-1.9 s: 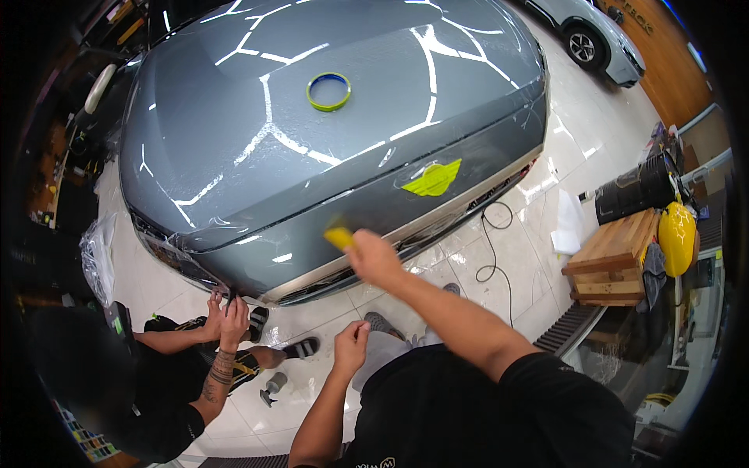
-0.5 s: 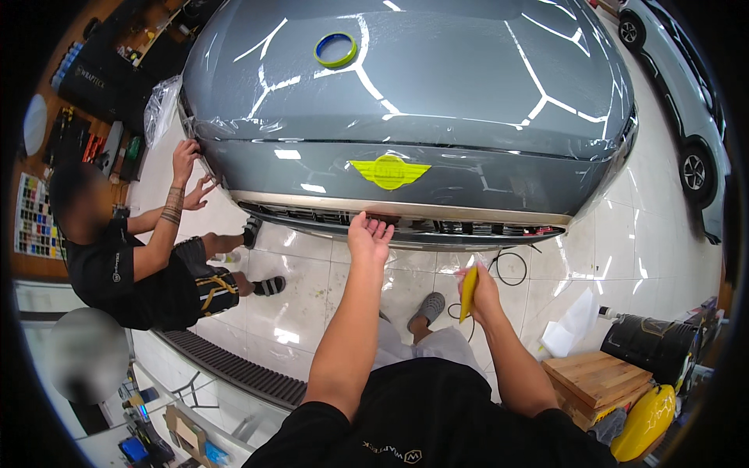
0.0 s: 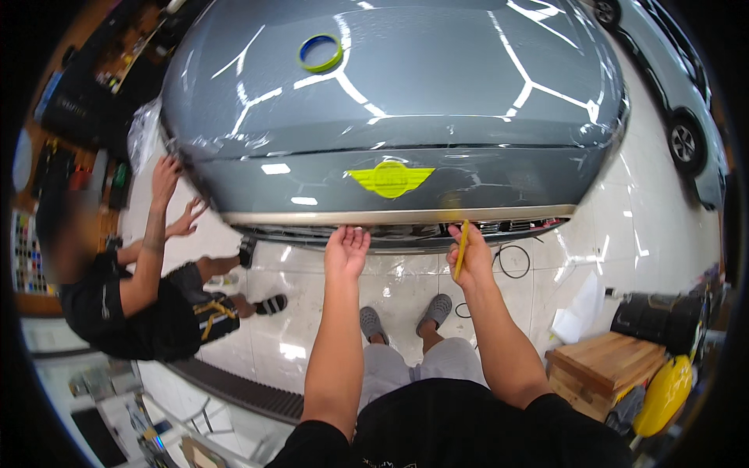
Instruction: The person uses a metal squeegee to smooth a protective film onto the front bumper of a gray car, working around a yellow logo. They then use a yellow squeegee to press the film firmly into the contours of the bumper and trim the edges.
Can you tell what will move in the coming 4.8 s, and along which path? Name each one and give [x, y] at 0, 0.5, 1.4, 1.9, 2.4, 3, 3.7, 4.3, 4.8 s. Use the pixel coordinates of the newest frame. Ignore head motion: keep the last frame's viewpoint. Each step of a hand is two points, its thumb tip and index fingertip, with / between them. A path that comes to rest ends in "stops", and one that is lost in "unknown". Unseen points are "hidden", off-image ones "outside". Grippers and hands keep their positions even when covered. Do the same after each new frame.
yellow squeegee: [461, 249] [473, 259] [478, 268] [461, 199] [512, 171] [474, 192] [475, 192] [433, 163] [365, 214]
left hand: [342, 226]/[345, 224] [384, 238]/[380, 231] [383, 237]/[382, 231] [392, 237]/[393, 229] [419, 237]/[419, 229] [424, 237]/[426, 230] [427, 237]/[431, 229] [395, 235]/[396, 232] [394, 230]/[397, 227]
right hand: [467, 223]/[462, 222] [478, 235]/[472, 231] [484, 263]/[487, 246] [479, 210]/[475, 191] [514, 187]/[516, 166] [467, 215]/[468, 193] [449, 222]/[450, 200] [433, 174]/[428, 156] [383, 233]/[360, 219]

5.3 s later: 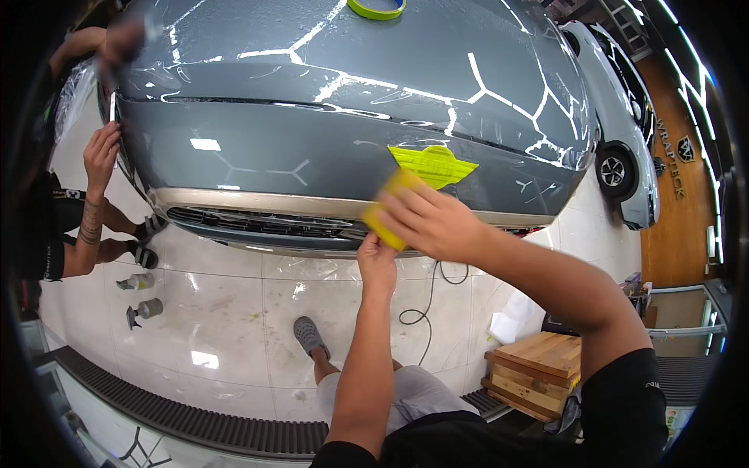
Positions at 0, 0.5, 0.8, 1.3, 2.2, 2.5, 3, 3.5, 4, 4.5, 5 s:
yellow squeegee: [391, 209] [391, 244] [507, 204] [560, 191] [262, 147] [438, 253] [384, 211] [459, 250] [373, 241] [463, 232] [517, 211]
left hand: [394, 226]/[396, 229] [390, 229]/[390, 234] [391, 231]/[393, 237] [404, 231]/[404, 236] [404, 220]/[404, 225] [418, 226]/[419, 232] [408, 226]/[408, 231] [391, 230]/[392, 229] [363, 234]/[367, 234] [456, 139]/[457, 119] [462, 140]/[460, 129]
right hand: [419, 237]/[396, 217] [435, 248]/[435, 225] [492, 222]/[500, 203] [547, 203]/[549, 189] [305, 166]/[277, 139] [429, 248]/[401, 226] [394, 232]/[364, 221] [458, 265]/[445, 251] [391, 253]/[393, 226] [468, 230]/[472, 225] [524, 207]/[527, 208]

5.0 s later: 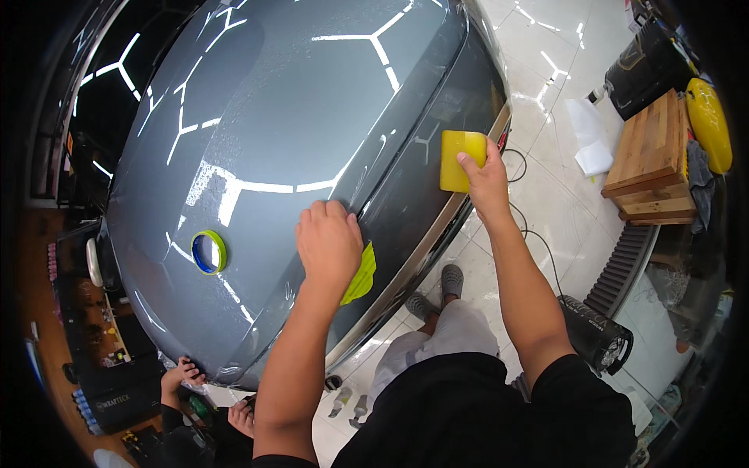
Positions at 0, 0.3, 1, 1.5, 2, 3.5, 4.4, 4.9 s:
yellow squeegee: [462, 160] [474, 142] [416, 175] [458, 155] [319, 344] [333, 276] [436, 175] [451, 205]
left hand: [351, 219]/[340, 215] [343, 212]/[336, 215] [341, 202]/[333, 206] [308, 273]/[302, 272] [306, 266]/[304, 264] [301, 270]/[295, 270] [361, 308]/[341, 296] [384, 281]/[369, 273]
right hand: [462, 155]/[469, 139] [475, 138]/[486, 120] [419, 190]/[421, 170] [431, 185]/[430, 168] [336, 342]/[331, 334] [339, 258]/[334, 248] [430, 174]/[426, 161] [449, 204]/[439, 192]

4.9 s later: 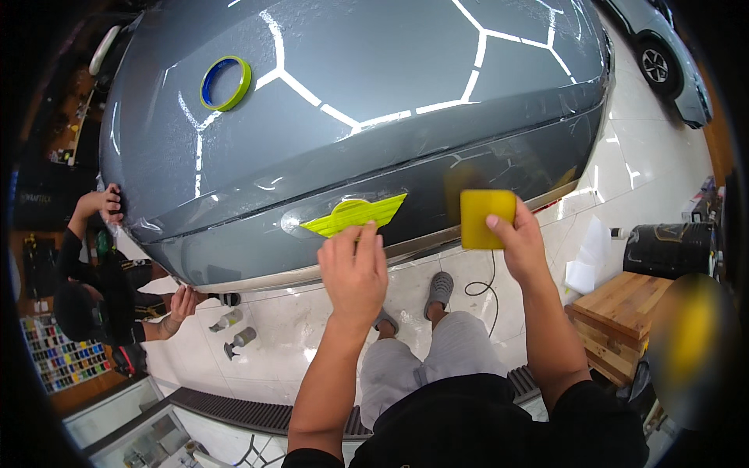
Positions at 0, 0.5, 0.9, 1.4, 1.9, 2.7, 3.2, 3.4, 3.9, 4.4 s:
yellow squeegee: [487, 219] [480, 251] [475, 257] [487, 238] [397, 303] [334, 419] hidden hidden hidden hidden
slim metal cutting tool: hidden hidden hidden hidden hidden hidden hidden hidden [524, 354] [457, 215]
left hand: [376, 240]/[369, 222] [381, 228]/[376, 220] [379, 225]/[379, 220] [393, 261]/[392, 255] [413, 326]/[374, 291] [340, 395]/[345, 397] [349, 392]/[355, 390] [349, 391]/[347, 385] [340, 303]/[330, 279] [346, 248]/[324, 225]
right hand: [488, 216]/[483, 199] [484, 249]/[475, 232] [478, 255]/[469, 241] [490, 237]/[484, 221] [406, 325]/[397, 301] [472, 368]/[471, 365] [464, 362]/[453, 348] [473, 371]/[463, 356] [538, 364]/[534, 356] [481, 232]/[470, 217]

